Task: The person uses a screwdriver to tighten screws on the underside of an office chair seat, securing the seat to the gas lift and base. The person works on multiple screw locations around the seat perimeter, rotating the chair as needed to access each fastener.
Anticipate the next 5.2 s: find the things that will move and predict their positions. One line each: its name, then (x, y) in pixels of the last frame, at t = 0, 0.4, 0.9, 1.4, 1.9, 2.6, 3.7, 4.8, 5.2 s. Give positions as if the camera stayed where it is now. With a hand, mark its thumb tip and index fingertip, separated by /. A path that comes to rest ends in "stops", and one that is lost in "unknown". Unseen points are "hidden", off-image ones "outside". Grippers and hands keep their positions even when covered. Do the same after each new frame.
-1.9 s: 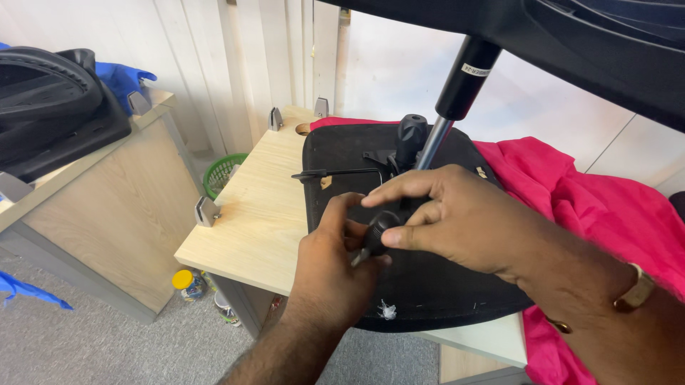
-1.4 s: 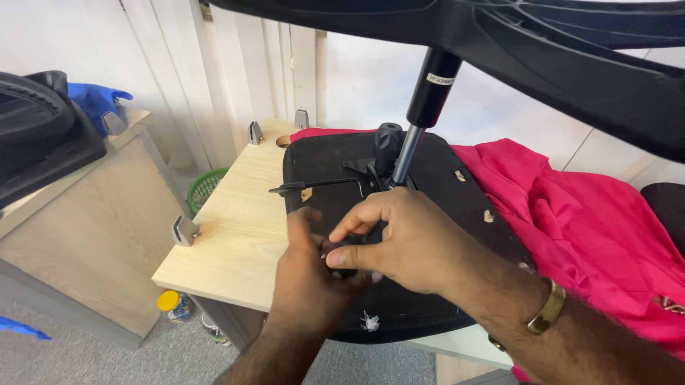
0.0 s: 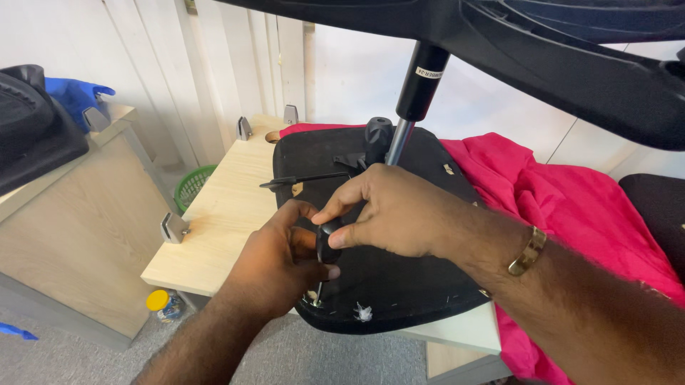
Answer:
left hand: (337, 270)/(323, 225) (329, 284)/(338, 223) (336, 270)/(344, 247) (342, 271)/(331, 258) (329, 276)/(335, 258) (331, 273)/(328, 257) (345, 283)/(341, 231) (341, 270)/(344, 212) (341, 274)/(334, 227)
right hand: (334, 243)/(318, 220) (329, 242)/(347, 226) (340, 250)/(324, 229) (314, 249)/(337, 231) (324, 251)/(333, 230) (321, 249)/(334, 225) (325, 268)/(348, 251) (332, 242)/(343, 222) (329, 260)/(320, 223)

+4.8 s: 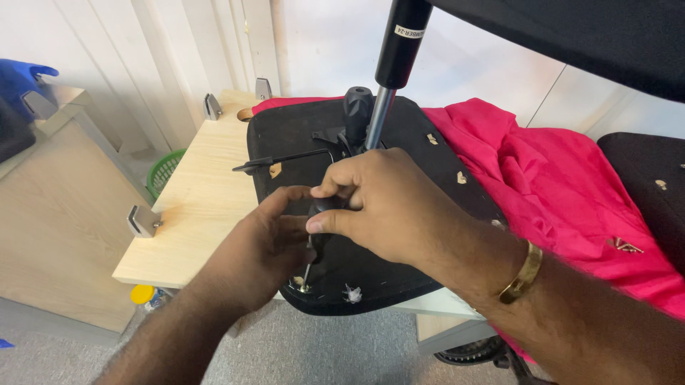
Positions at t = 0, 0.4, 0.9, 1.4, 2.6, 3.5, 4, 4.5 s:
black-handled screwdriver: (319, 227) (320, 232) (312, 229) (311, 224) (316, 229) (319, 221) (310, 223) (322, 211)
left hand: (325, 256)/(325, 193) (326, 261)/(315, 210) (334, 250)/(325, 219) (344, 248)/(322, 214) (357, 225)/(342, 208) (360, 225)/(310, 211) (345, 235)/(326, 201) (353, 218)/(348, 212)
right hand: (313, 228)/(324, 205) (309, 250)/(296, 209) (289, 237)/(310, 201) (293, 228)/(319, 205) (293, 226)/(310, 219) (301, 242)/(315, 215) (311, 221)/(296, 207) (299, 225)/(326, 212)

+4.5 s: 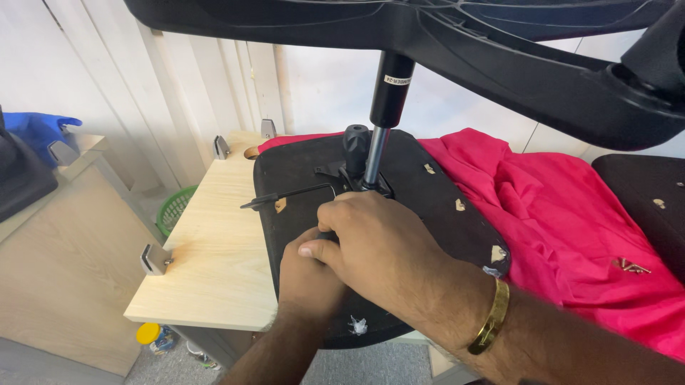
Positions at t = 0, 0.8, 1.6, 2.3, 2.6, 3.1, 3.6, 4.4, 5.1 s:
black-handled screwdriver: (325, 240) (315, 252) (306, 258) (310, 248) (293, 252) (284, 268) (255, 290) (345, 283) hidden
left hand: (355, 245)/(350, 239) (328, 283)/(336, 247) (299, 323)/(287, 306) (309, 321)/(303, 317) (306, 324)/(303, 317) (302, 325)/(303, 320) (299, 313)/(300, 305) (280, 356)/(301, 314) (301, 319)/(304, 307)
right hand: (305, 254)/(329, 241) (323, 242)/(304, 227) (300, 258)/(300, 231) (292, 239)/(322, 220) (268, 244)/(309, 237) (266, 266)/(297, 249) (222, 306)/(224, 310) (306, 285)/(315, 280) (586, 322)/(592, 322)

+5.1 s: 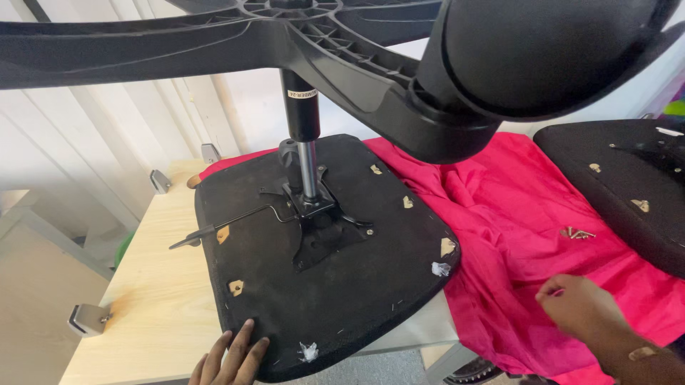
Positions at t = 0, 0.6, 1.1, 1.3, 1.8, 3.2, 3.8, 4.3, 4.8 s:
black-handled screwdriver: hidden hidden hidden hidden (553, 288) (263, 312) hidden hidden (315, 231)
brass screw: hidden hidden hidden hidden hidden hidden (230, 294) (238, 285) (240, 282)
left hand: (257, 353)/(259, 338) (260, 371)/(262, 341) (265, 371)/(264, 340) (260, 370)/(268, 338) (271, 376)/(272, 343) (265, 321)/(276, 315) (223, 297)/(227, 296) (233, 288)/(241, 290) (237, 282)/(239, 280)
right hand: (539, 298)/(546, 297) (514, 281)/(513, 267) (519, 283)/(519, 276) (526, 282)/(522, 274) (517, 258)/(524, 255) (259, 325)/(256, 301) (302, 349)/(312, 319) (304, 347)/(317, 322) (310, 254)/(310, 235)

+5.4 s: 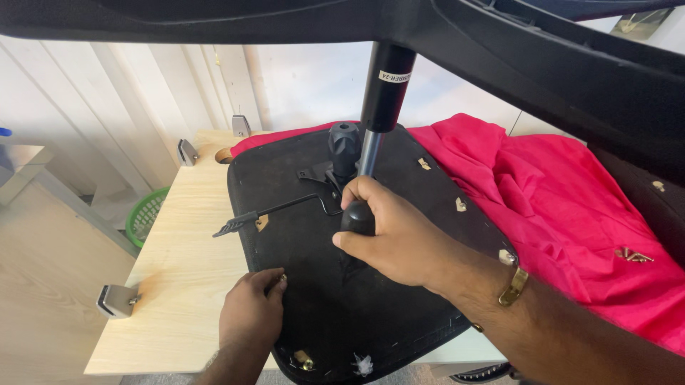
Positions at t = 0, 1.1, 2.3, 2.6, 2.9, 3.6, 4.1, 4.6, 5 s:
black-handled screwdriver: (355, 228) (313, 223) (311, 223) (308, 216) (290, 216) (304, 215) (297, 223) (290, 228) (260, 244)
right hand: (341, 243)/(347, 215) (309, 230)/(311, 204) (305, 231)/(304, 207) (299, 226)/(299, 198) (281, 183)/(272, 186) (304, 179)/(303, 192) (290, 213)/(301, 214) (274, 225)/(293, 215) (244, 231)/(235, 226)

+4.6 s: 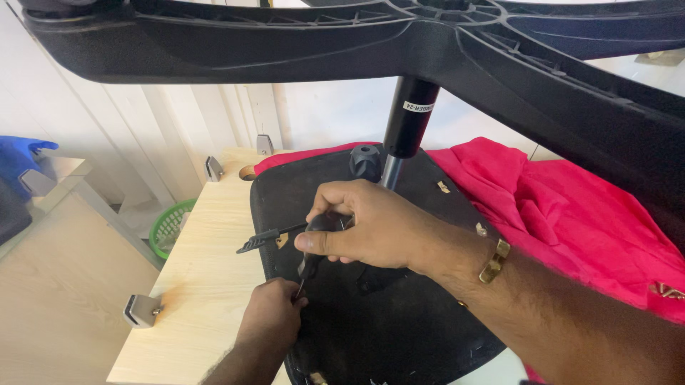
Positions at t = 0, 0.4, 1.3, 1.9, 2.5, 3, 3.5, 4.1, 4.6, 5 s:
black-handled screwdriver: (315, 246) (285, 261) (293, 244) (305, 242) (297, 249) (299, 250) (294, 248) (293, 249) (290, 246) (286, 248)
left hand: (305, 299)/(301, 303) (304, 300)/(297, 294) (303, 305)/(301, 287) (306, 301)/(304, 291) (307, 311)/(299, 278) (299, 315)/(288, 280) (301, 320)/(292, 287) (298, 323)/(298, 291) (299, 317)/(295, 285) (301, 306)/(290, 279)
right hand: (301, 243)/(317, 233) (272, 248)/(263, 242) (281, 223)/(283, 224) (308, 201)/(286, 223) (301, 218)/(283, 221) (301, 221)/(285, 217) (296, 228)/(282, 217) (288, 225)/(285, 218) (287, 220)/(282, 217) (287, 232)/(271, 221)

